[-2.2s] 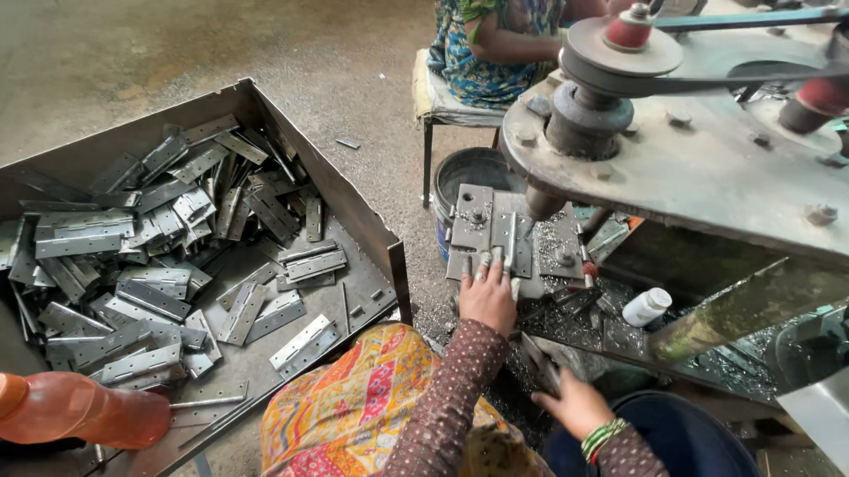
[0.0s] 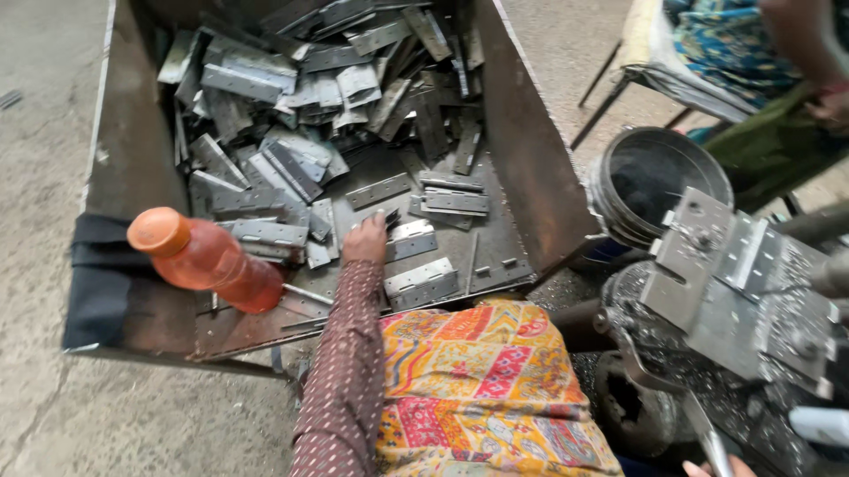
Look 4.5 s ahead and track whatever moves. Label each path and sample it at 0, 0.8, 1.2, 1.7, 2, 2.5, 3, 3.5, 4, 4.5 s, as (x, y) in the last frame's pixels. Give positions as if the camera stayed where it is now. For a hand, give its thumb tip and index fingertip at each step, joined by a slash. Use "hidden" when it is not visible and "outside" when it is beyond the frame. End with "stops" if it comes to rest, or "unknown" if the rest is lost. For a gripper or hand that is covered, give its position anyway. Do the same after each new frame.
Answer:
steel butt hinge: (749, 254) (749, 254) (764, 240) (779, 237) hidden hidden hidden hidden hidden hidden
steel butt hinge: (381, 221) (796, 384) (786, 332) (797, 326) (796, 315) (800, 304) (804, 299) (818, 298) (808, 287) outside
drill press metal lever handle: (707, 437) (676, 438) (659, 422) (682, 415) (649, 427) (664, 436) (656, 418) (675, 419) (673, 434) (736, 464)
left hand: (379, 221)/(380, 217) (727, 381)/(699, 337) (704, 327)/(696, 305) (702, 339)/(692, 321) (696, 327)/(690, 309) (705, 316)/(701, 296) (708, 321)/(700, 306) (714, 312)/(709, 298) (715, 308)/(704, 296) (728, 383)/(734, 378)
right hand: (684, 452)/(703, 458) (661, 453)/(691, 441) (644, 450)/(668, 455) (661, 451)/(692, 451) (637, 456)/(660, 456) (649, 452)/(679, 457) (641, 448)/(668, 453) (655, 451)/(679, 448) (659, 453)/(686, 452) (771, 457)/(790, 449)

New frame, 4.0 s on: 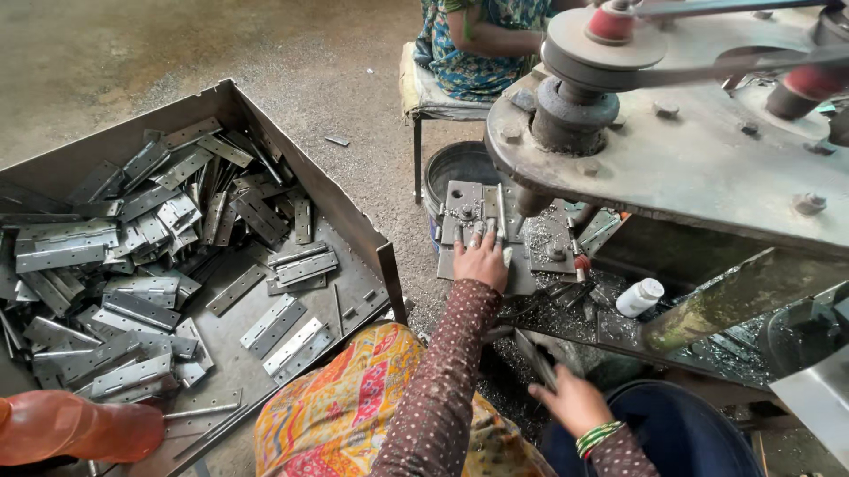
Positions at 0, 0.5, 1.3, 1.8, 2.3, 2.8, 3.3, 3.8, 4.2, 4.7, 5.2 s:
steel butt hinge: (500, 213) (529, 289) (483, 253) (508, 254) (502, 256) (499, 235) (505, 232) (502, 226) (502, 214) (500, 206) (500, 206)
drill press metal lever handle: (539, 363) (549, 358) (552, 360) (547, 361) (534, 366) (532, 357) (536, 365) (534, 373) (542, 350) (545, 372) (571, 356)
left hand: (501, 253)/(498, 248) (514, 301)/(516, 295) (485, 279)/(486, 246) (513, 291)/(503, 280) (493, 285)/(489, 274) (494, 271)/(490, 263) (498, 274)/(495, 264) (502, 264)/(500, 256) (503, 261)/(503, 250) (493, 273)/(491, 258) (294, 312)/(284, 299)
right hand: (531, 383)/(556, 373) (562, 340)/(577, 329) (559, 345)/(569, 337) (555, 353)/(566, 346) (527, 393)/(553, 369) (530, 390)/(555, 377) (531, 393)/(549, 378) (530, 400)/(553, 381) (535, 383)/(560, 372) (535, 392)/(558, 385) (559, 381)/(580, 372)

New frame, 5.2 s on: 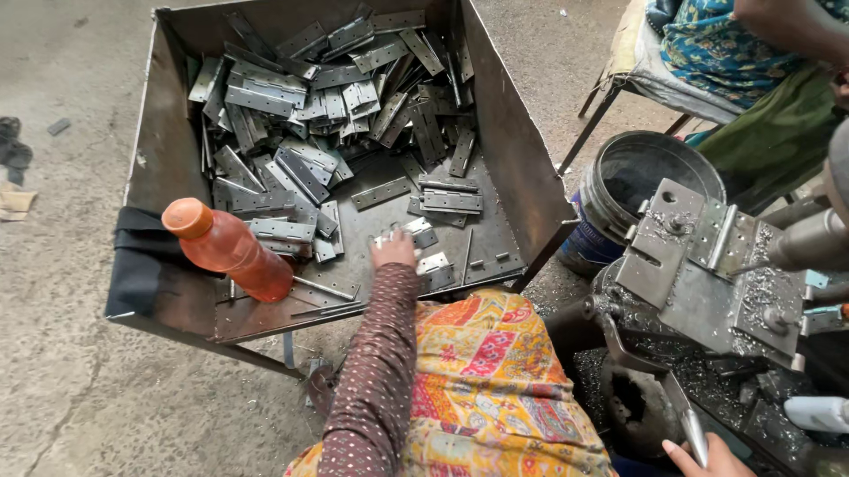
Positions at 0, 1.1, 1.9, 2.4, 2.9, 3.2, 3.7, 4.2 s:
steel butt hinge: (723, 238) (723, 238) (723, 238) (723, 238) (723, 238) (723, 238) (735, 223) (730, 228)
steel butt hinge: (406, 238) (380, 244) (377, 247) (495, 275) (721, 340) (721, 324) (719, 293) (714, 298)
drill press metal lever handle: (688, 421) (710, 423) (707, 424) (672, 404) (679, 404) (684, 404) (675, 403) (663, 404)
left hand: (412, 246)/(407, 229) (380, 234)/(387, 216) (382, 233)/(389, 216) (443, 280)/(458, 269) (662, 354)/(677, 333) (682, 354)/(692, 318) (668, 323)/(664, 305) (673, 333)/(663, 312)
right hand: (663, 440)/(691, 442) (674, 436)/(700, 449) (674, 440)/(697, 447) (655, 428)/(683, 431) (661, 425)/(699, 420) (662, 426)/(699, 423) (657, 427)/(692, 426) (645, 429)/(677, 429)

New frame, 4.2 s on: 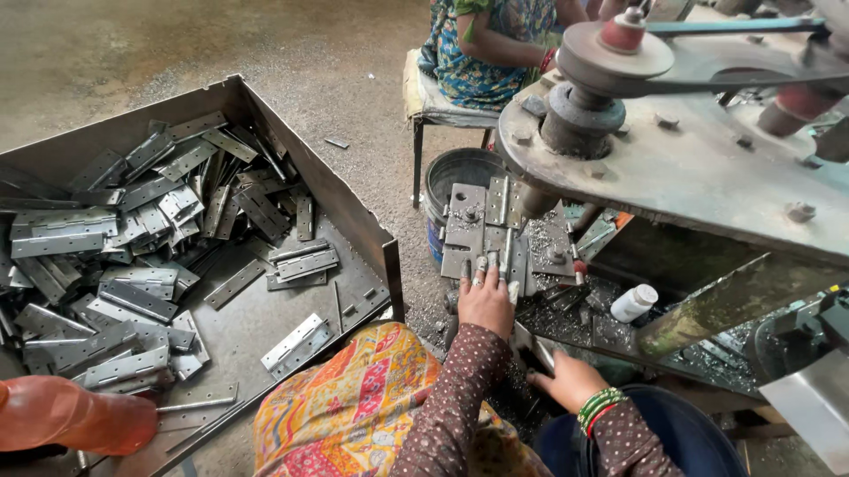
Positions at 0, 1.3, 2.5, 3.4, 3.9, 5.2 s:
steel butt hinge: (507, 256) (510, 224) (508, 243) (487, 261) (508, 251) (505, 237)
drill press metal lever handle: (540, 352) (544, 346) (550, 347) (561, 360) (544, 359) (535, 372)
left hand: (507, 293)/(498, 280) (508, 272)/(507, 258) (515, 302)/(515, 278) (500, 280)/(473, 265) (505, 278)/(501, 264) (500, 275)/(498, 264)
right hand: (534, 380)/(558, 368) (537, 377)/(564, 367) (552, 347)/(571, 334) (574, 338)/(585, 331) (543, 377)/(565, 345) (534, 396)/(557, 373)

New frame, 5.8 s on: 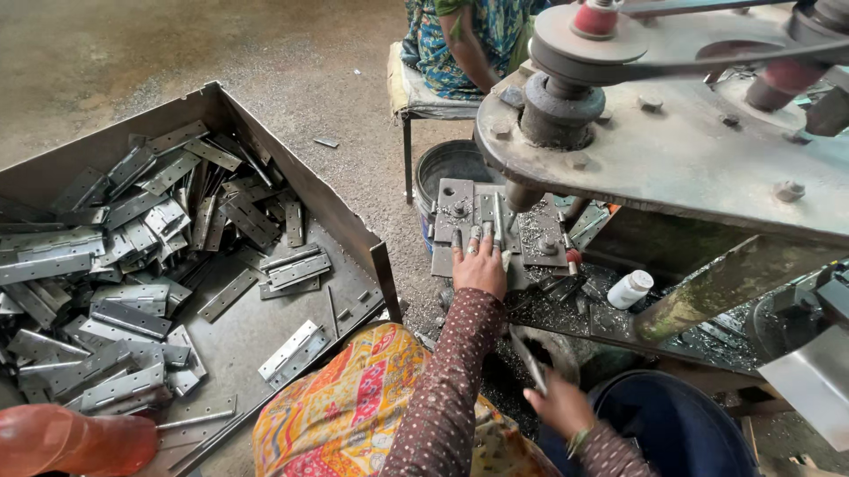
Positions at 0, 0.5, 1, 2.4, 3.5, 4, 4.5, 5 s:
steel butt hinge: (497, 223) (491, 213) (486, 210) (495, 204) (495, 204) (495, 204) (497, 187) hidden
steel butt hinge: (292, 352) (292, 352) (292, 352) (301, 316) (339, 305) (504, 258) (500, 242) (495, 239)
drill press metal lever handle: (531, 364) (534, 354) (532, 348) (563, 351) (534, 344) (537, 352) (533, 360) (531, 370)
left hand: (495, 260)/(494, 247) (489, 259)/(487, 246) (487, 256)/(483, 248) (284, 309)/(271, 305) (327, 323)/(332, 306) (506, 294)/(501, 275) (493, 288)/(489, 274) (490, 272)/(487, 258)
right hand: (528, 387)/(545, 373) (529, 389)/(553, 378) (527, 379)/(552, 368) (552, 376)/(569, 376) (529, 368)/(553, 364) (532, 376)/(555, 351) (531, 389)/(550, 370) (530, 393)/(549, 372)

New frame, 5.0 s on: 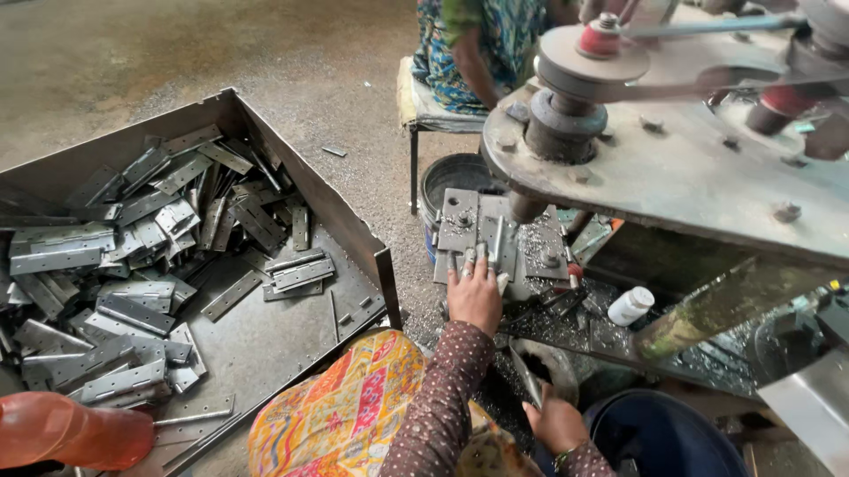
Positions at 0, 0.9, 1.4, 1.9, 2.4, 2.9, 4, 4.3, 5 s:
steel butt hinge: (497, 245) (497, 232) (495, 228) (497, 212) (504, 281) (481, 261) (497, 239) (498, 247) (500, 228)
drill press metal lever handle: (528, 378) (530, 353) (528, 367) (527, 373) (542, 363) (546, 365) (531, 365) (537, 352) (535, 355)
left hand: (491, 278)/(488, 264) (497, 270)/(494, 268) (499, 270)/(494, 264) (490, 253)/(490, 246) (494, 319)/(498, 296) (525, 263)/(516, 258) (484, 285)/(481, 266) (491, 289)/(490, 273) (498, 265)/(496, 252)
right hand: (526, 400)/(546, 380) (524, 382)/(551, 371) (524, 395)/(550, 381) (522, 407)/(545, 391) (549, 348)/(565, 337) (552, 352)/(567, 342) (524, 396)/(547, 376) (530, 383)/(557, 369) (529, 384)/(553, 363)

